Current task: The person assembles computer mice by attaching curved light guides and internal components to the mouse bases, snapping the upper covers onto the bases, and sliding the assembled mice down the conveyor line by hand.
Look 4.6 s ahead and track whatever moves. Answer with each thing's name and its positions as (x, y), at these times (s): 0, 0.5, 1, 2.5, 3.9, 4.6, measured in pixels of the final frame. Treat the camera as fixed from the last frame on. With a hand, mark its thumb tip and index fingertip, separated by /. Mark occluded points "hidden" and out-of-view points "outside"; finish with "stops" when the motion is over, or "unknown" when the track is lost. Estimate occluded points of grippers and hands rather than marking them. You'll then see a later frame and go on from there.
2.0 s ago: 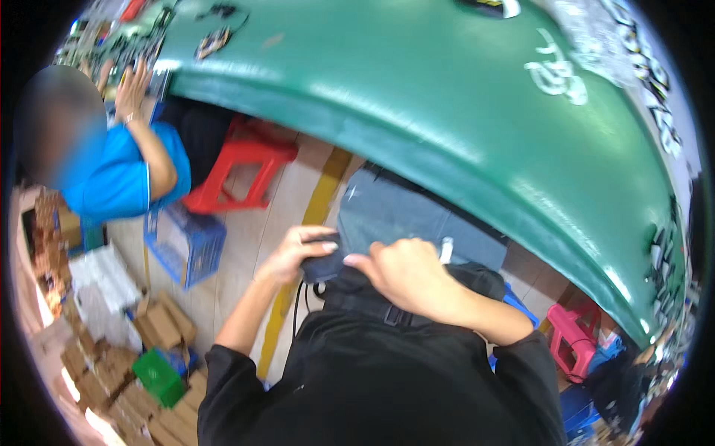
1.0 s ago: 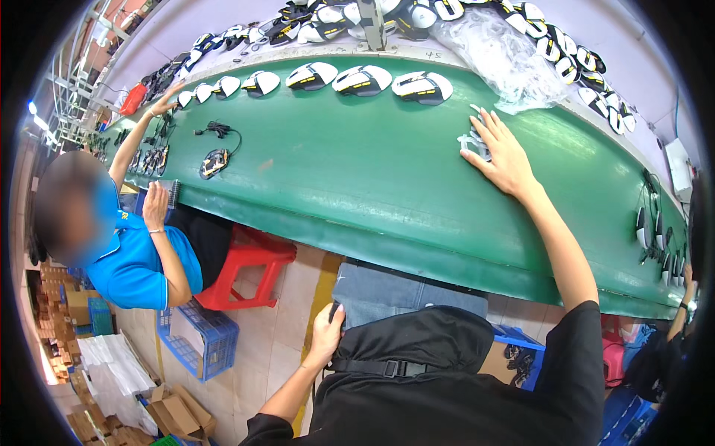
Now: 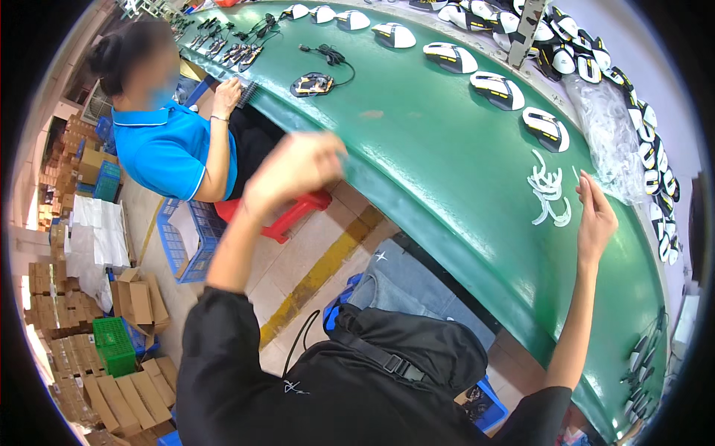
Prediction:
black wired mouse base with circuit board: (313, 85) (312, 99) (434, 197) (457, 205) (418, 194) (428, 199)
white and black mouse cover: (545, 128) (545, 128) (545, 128) (545, 128) (544, 128) (432, 189)
curved translucent light guide: (578, 176) (570, 282) (457, 244) (454, 249) (426, 243) hidden
left hand: (338, 165)/(338, 155) (318, 100)/(313, 87) (437, 199)/(436, 162) (453, 246)/(446, 193) (411, 160)/(452, 167) (419, 167)/(452, 164)
right hand: (583, 182)/(583, 174) (582, 277)/(585, 264) (470, 239)/(476, 225) (472, 238)/(467, 239) (548, 143)/(556, 113) (427, 224)/(447, 185)

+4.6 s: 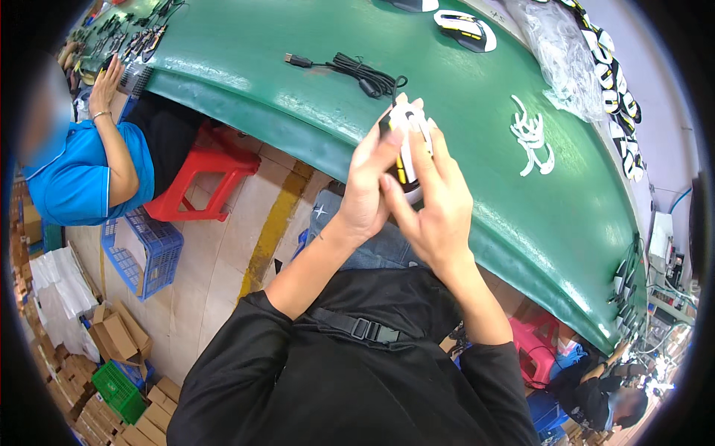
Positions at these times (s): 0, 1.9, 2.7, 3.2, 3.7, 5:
black wired mouse base with circuit board: (407, 162) (676, 231) (602, 231) stops
black wired mouse base with circuit board: (153, 42) (153, 42) (153, 42) (153, 42) (151, 52) (291, 66)
white and black mouse cover: (409, 147) (677, 229) (602, 231) stops
curved translucent light guide: hidden hidden hidden hidden (525, 133) (391, 166)
pile of curved translucent light guides: (532, 137) (532, 137) (489, 97) (416, 58) stops
left hand: (375, 114)/(410, 102) (455, 238)/(457, 236) (454, 235)/(458, 232) (416, 198)/(419, 194) (185, 27)/(169, 25) (345, 118)/(340, 88)
right hand: (393, 179)/(412, 130) (652, 217)/(660, 206) (473, 101)/(491, 77) (448, 26)/(450, 11) (523, 134)/(516, 152) (412, 165)/(415, 126)

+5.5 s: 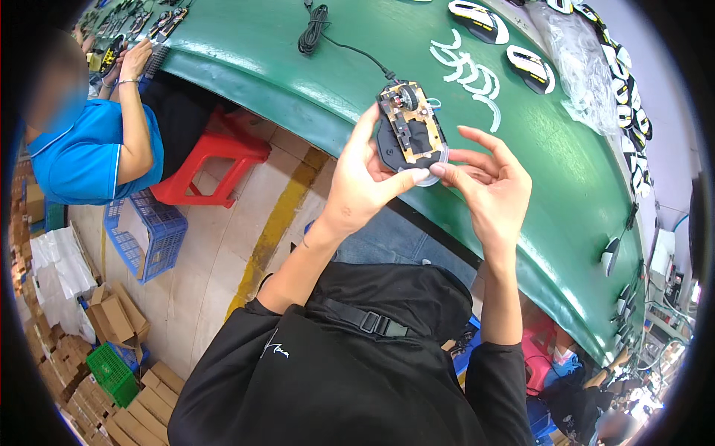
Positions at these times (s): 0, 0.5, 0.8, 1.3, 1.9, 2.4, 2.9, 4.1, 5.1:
black wired mouse base with circuit board: (409, 128) (407, 122) (404, 122) (387, 133) (373, 159) (376, 167) (383, 167) (375, 136) (402, 155)
white and black mouse cover: (531, 69) (531, 69) (531, 69) (531, 69) (531, 69) (531, 69) (531, 69) (542, 77) (395, 163)
curved translucent light guide: (433, 176) (422, 176) (415, 175) (391, 188) (374, 210) (370, 215) (377, 214) (384, 186) hidden
left hand: (425, 166)/(388, 93) (412, 158)/(398, 116) (406, 164)/(402, 122) (342, 107)/(395, 106) (357, 114)/(409, 124) (362, 118)/(408, 135) (363, 117)/(406, 133) (375, 112)/(395, 92) (334, 138)/(373, 114)
right hand: (439, 168)/(457, 131) (434, 160)/(436, 151) (429, 161)/(427, 156) (413, 174)/(414, 166) (379, 103)/(384, 93) (394, 124)/(398, 108) (391, 124)/(396, 108) (536, 84)/(554, 65) (396, 209)/(419, 154)

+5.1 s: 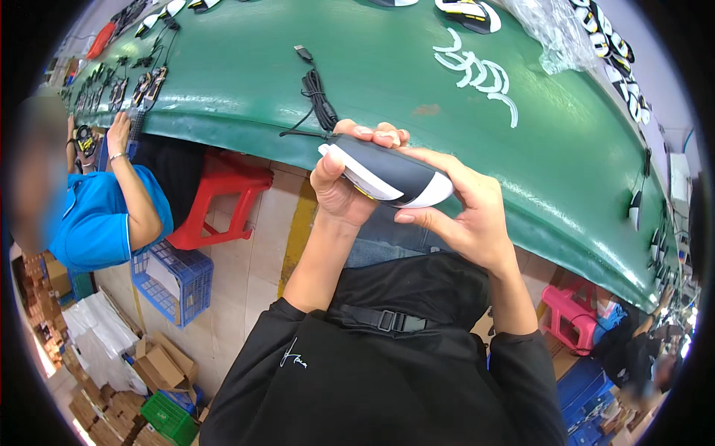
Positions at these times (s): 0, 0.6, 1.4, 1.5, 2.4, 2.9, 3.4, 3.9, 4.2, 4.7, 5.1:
black wired mouse base with circuit board: (391, 165) (632, 172) (644, 219) stops
black wired mouse base with circuit board: (155, 85) (155, 85) (155, 85) (155, 85) (155, 85) (155, 85) (155, 85) (155, 85) (155, 85) (212, 68) (258, 66)
white and black mouse cover: (385, 176) (632, 172) (644, 219) stops
white and black mouse cover: (469, 12) (469, 12) outside outside outside hidden hidden hidden hidden hidden hidden
white and black mouse cover: (394, 2) (394, 2) (394, 2) (394, 2) outside hidden hidden hidden hidden hidden hidden
pile of curved translucent light guides: (478, 74) (478, 74) (478, 74) (478, 74) (478, 74) (478, 74) (478, 74) (462, 54) (452, 68) (453, 59) (453, 59)
left hand: (320, 168)/(351, 134) (446, 182)/(455, 178) (451, 186)/(458, 179) (449, 186)/(456, 180) (441, 191)/(448, 185) (436, 210)/(446, 200) (437, 204)/(445, 195) (427, 175)/(434, 169) (311, 104)/(316, 99) (224, 66)/(199, 70) (274, 53)/(255, 57)
right hand: (398, 219)/(408, 159) (632, 182)/(648, 170) (462, 8)/outside outside outside unknown

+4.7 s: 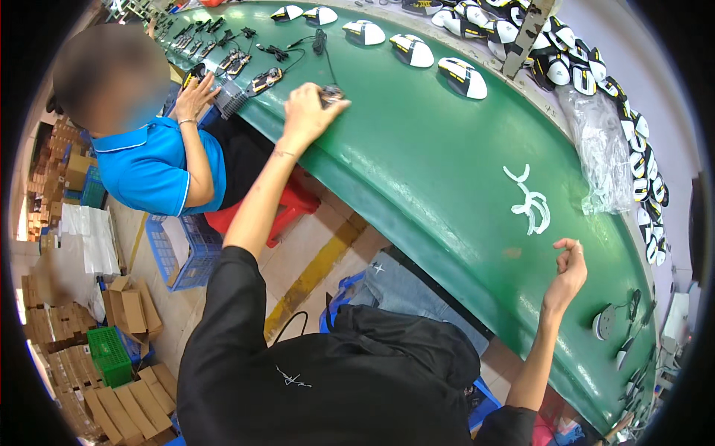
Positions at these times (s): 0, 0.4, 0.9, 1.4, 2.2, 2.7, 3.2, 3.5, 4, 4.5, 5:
black wired mouse base with circuit board: (328, 99) (377, 127) (446, 225) (451, 218) (435, 233) (431, 238) (425, 234) (430, 241) (429, 236) (433, 245) (432, 231)
curved translucent light guide: hidden (521, 251) (462, 265) (456, 259) (425, 270) (421, 274) (412, 268) (416, 277) (417, 269) (417, 277) (421, 269)
left hand: (340, 103)/(314, 92) (395, 124)/(374, 116) (453, 231)/(437, 181) (452, 250)/(434, 182) (420, 194)/(459, 194) (417, 196)/(455, 206) (414, 192)/(446, 197) (420, 196)/(454, 209) (422, 193)/(450, 208) (430, 207)/(456, 223) (419, 189)/(455, 196)
right hand: (577, 239)/(558, 244) (522, 245)/(520, 228) (468, 272)/(492, 229) (461, 252)/(467, 241) (446, 261)/(444, 263) (433, 186)/(439, 183) (443, 197)/(445, 191) (447, 202)/(449, 200) (448, 203)/(451, 198) (448, 218)/(452, 211) (459, 238)/(470, 229)

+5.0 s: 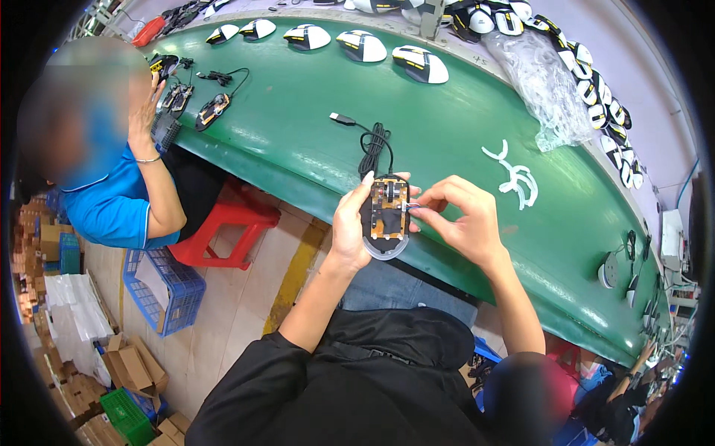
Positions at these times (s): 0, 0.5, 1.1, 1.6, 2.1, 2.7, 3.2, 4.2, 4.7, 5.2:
black wired mouse base with circuit board: (387, 214) (382, 207) (365, 203) (367, 203) (372, 192) (348, 182) (354, 173) (364, 177) stops
curved translucent light guide: (385, 255) (390, 247) (374, 241) (376, 242) (392, 229) (372, 223) hidden hidden hidden hidden
curved translucent light guide: hidden hidden hidden hidden (433, 208) (387, 206) (388, 196) (392, 209) (383, 215) (384, 216)
pile of curved translucent light guides: (513, 176) (513, 176) (484, 150) (459, 157) stops
left hand: (363, 174)/(403, 172) (403, 195)/(389, 163) (380, 198)/(371, 163) (382, 198)/(374, 163) (381, 182)/(376, 159) (354, 170)/(344, 152) (366, 198)/(343, 160) (377, 208)/(339, 154) (371, 212)/(344, 157) (370, 211)/(354, 159)
right hand: (416, 214)/(425, 201) (405, 216)/(406, 210) (472, 160)/(489, 137) (465, 138)/(471, 135) (438, 197)/(435, 169) (381, 208)/(390, 190) (380, 197)/(388, 178) (397, 205)/(401, 188) (390, 203)/(394, 188) (394, 201)/(395, 194)

